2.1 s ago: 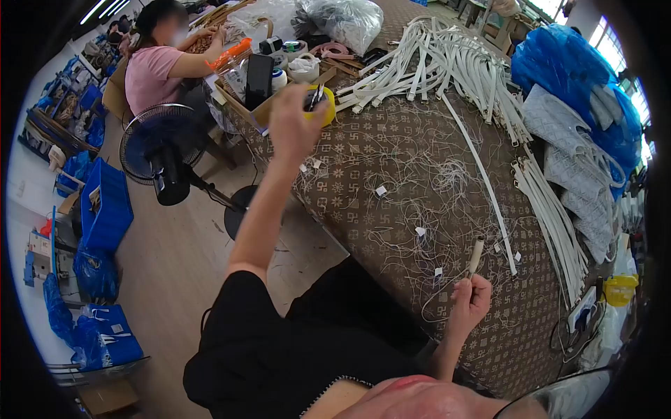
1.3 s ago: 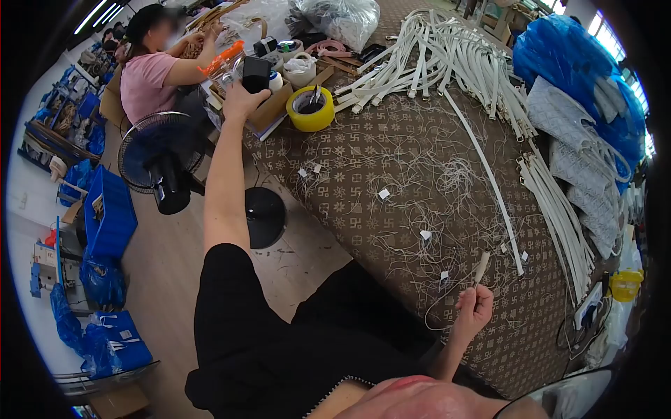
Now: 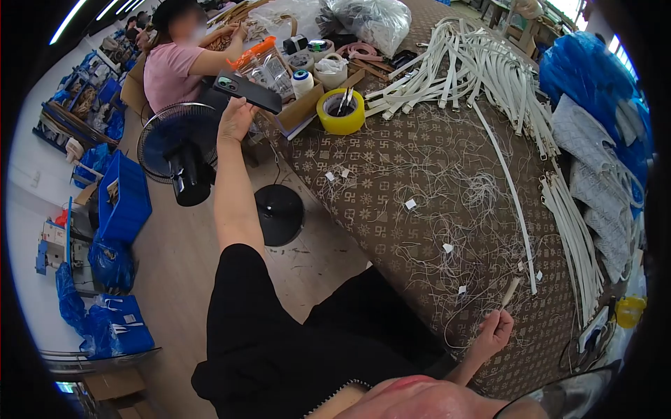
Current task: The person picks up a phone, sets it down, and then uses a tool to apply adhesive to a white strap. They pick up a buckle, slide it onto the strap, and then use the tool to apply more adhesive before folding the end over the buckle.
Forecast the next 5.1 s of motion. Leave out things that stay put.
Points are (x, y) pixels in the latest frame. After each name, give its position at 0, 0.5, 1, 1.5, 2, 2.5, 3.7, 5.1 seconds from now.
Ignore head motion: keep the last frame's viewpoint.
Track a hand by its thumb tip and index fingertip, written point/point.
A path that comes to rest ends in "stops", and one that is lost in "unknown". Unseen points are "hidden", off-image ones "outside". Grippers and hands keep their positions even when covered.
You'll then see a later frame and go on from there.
black smartphone: (248, 92) (268, 81) (285, 81) stops
corded metal pen tool with cream grip: (507, 299) (508, 300) (508, 307) (458, 278) (454, 280) (451, 277) (406, 263) hidden
white strap with buckle: (512, 191) (512, 191) (512, 191) (512, 191) (512, 191) (512, 191) (516, 201) (523, 181)
left hand: (242, 98)/(246, 82) (282, 84)/(264, 74) (298, 97)/(275, 84) (459, 294)/(467, 286) (456, 285)/(462, 282) (455, 277)/(454, 279) (388, 219)/(416, 233) outside
right hand: (497, 312)/(496, 311) (498, 313)/(497, 312) (497, 320)/(496, 319) (450, 300)/(452, 300) (447, 304)/(442, 301) (450, 305)/(449, 303) (540, 283)/(547, 284) (535, 281)/(551, 279)

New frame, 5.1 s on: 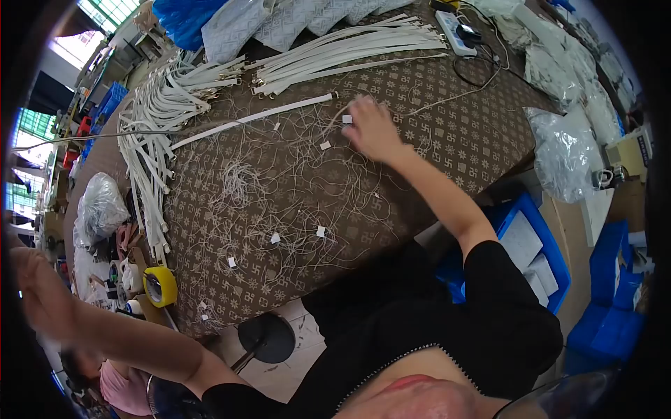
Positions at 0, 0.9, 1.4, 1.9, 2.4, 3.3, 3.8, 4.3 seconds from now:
corded metal pen tool with cream grip: hidden hidden hidden hidden (66, 222) (150, 263) stops
tangle of white thread scraps: (262, 194) (246, 257) (221, 275) (197, 288) (179, 296) stops
large bunch of white straps: (163, 110) (163, 110) (163, 110) (163, 110) (163, 110) (157, 128) (167, 110) (175, 110)
left hand: (36, 311)/(32, 301) (44, 270)/(43, 262) (32, 262)/(31, 251) (40, 253)/(39, 231) (61, 262)/(60, 241) (142, 270)/(144, 262) stops
right hand: (346, 129)/(352, 105) (435, 150)/(449, 133) (243, 291)/(233, 252) (204, 288)/(191, 261) (192, 221)/(190, 193) (146, 185)/(141, 148) (158, 145)/(143, 111) (169, 128)/(169, 105)

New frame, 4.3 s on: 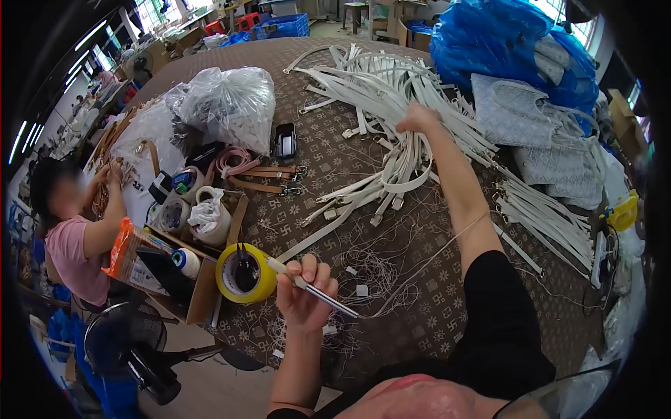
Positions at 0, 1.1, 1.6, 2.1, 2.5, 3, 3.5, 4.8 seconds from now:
corded metal pen tool with cream grip: (311, 288) (351, 289) (361, 289) (365, 287) (359, 283) (321, 160) (326, 166) (422, 251)
large bunch of white straps: (390, 110) (372, 192) (360, 200) (360, 187) (364, 189) (360, 209) stops
left hand: (275, 278)/(293, 271) (318, 277)/(340, 271) (331, 275)/(353, 270) (343, 274)/(366, 272) (343, 278)/(364, 272) (325, 167)/(342, 172) (328, 168)/(336, 167) (381, 232)/(408, 228)
right hand: (402, 133)/(414, 112) (391, 111)/(410, 114) (331, 147)/(334, 135) (341, 141)/(353, 133) (345, 135)/(350, 130) (384, 141)/(392, 142) (317, 81)/(322, 73) (491, 258)/(477, 259)

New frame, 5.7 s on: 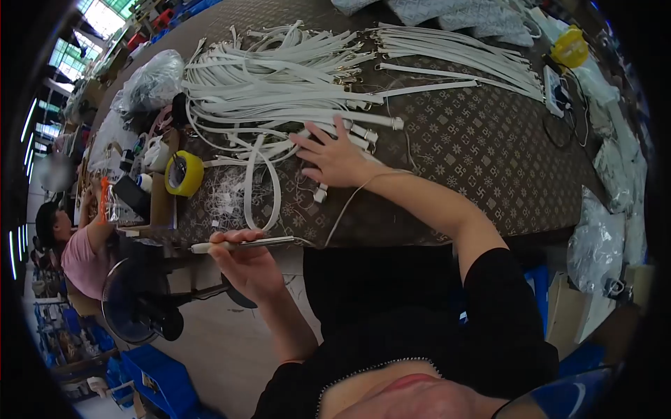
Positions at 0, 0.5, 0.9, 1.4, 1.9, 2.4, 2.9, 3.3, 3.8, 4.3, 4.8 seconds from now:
corded metal pen tool with cream grip: (243, 244) (258, 151) (335, 149) (526, 164) (529, 213) (453, 205) (432, 190) (482, 163) (552, 171) (490, 160) (491, 153)
white strap with buckle: hidden hidden hidden hidden hidden hidden (293, 128) (326, 126) (446, 168) (358, 188) (360, 180)
left hand: (207, 256)/(217, 236) (218, 161)/(230, 145) (291, 159)/(311, 138) (524, 155)/(524, 137) (530, 199)/(530, 189) (458, 203)/(462, 195) (417, 193)/(418, 172) (310, 135)/(305, 126) (407, 183)/(408, 171) (326, 213)/(317, 183) (388, 171)/(390, 167)
right hand: (304, 174)/(303, 159) (322, 112)/(317, 110) (449, 178)/(441, 155) (509, 270)/(506, 261) (528, 236)/(532, 223) (473, 232)/(464, 226) (450, 197)/(437, 167) (505, 162)/(480, 149) (566, 186)/(557, 160) (507, 163)/(485, 151) (508, 160)/(489, 139)

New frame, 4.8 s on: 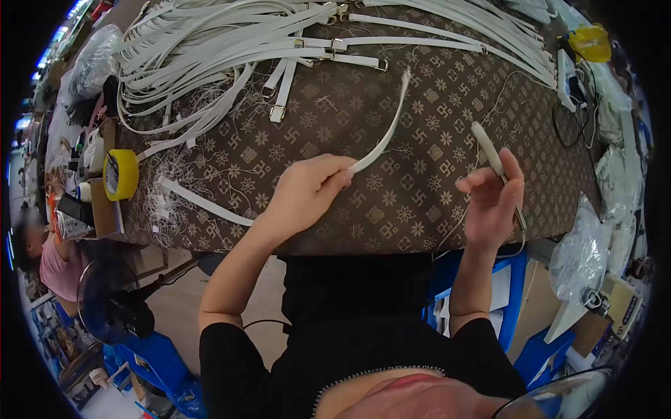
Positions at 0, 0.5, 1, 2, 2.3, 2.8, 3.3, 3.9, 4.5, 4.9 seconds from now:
corded metal pen tool with cream grip: (499, 173) (423, 174) (409, 184) (430, 164) (435, 162) (435, 174) (440, 164) (443, 161) (435, 173) (437, 161)
white strap with buckle: (299, 204) (303, 206) (308, 194) (316, 180) (313, 182) (319, 195) (322, 212) (316, 209) (310, 206) (311, 224)
left hand: (346, 174)/(350, 166) (338, 204)/(351, 203) (340, 193)/(341, 184) (355, 197)/(356, 177) (352, 198)/(352, 181) (350, 194)/(351, 189) (363, 215)/(371, 192) (361, 211)/(365, 189) (349, 206)/(349, 195) (365, 226)/(361, 220)
right hand: (522, 191)/(500, 150) (399, 187)/(398, 162) (391, 193)/(387, 173) (407, 165)/(413, 160) (414, 162)/(411, 154) (415, 176)/(413, 163) (428, 161)/(417, 154) (437, 155)/(421, 156) (419, 169)/(412, 169) (428, 154)/(412, 151)

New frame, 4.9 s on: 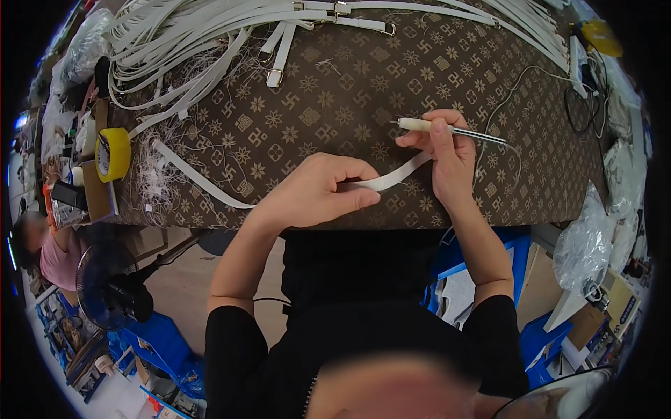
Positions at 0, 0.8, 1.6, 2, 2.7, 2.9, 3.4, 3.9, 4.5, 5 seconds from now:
corded metal pen tool with cream grip: (451, 130) (453, 138) (454, 137) (454, 141) (447, 144) (447, 144) (447, 145) (428, 168) (428, 174) (419, 180)
white strap with buckle: (309, 195) (309, 173) (303, 172) (303, 174) (307, 168) stops
left hand: (370, 199)/(366, 192) (373, 182)/(378, 163) (372, 183)/(369, 178) (346, 171)/(348, 169) (350, 169)/(352, 158) (349, 166)/(350, 162) (350, 169)/(351, 163) (346, 169)/(346, 165) (347, 169)/(350, 161) (348, 169)/(348, 166)
right hand: (441, 121)/(423, 118) (439, 127)/(427, 122) (443, 127)/(429, 121) (441, 132)/(430, 126) (432, 136)/(422, 131) (431, 137)/(422, 131) (430, 138)/(421, 132) (398, 167)/(401, 161) (396, 174)/(400, 164) (385, 178)/(392, 167)

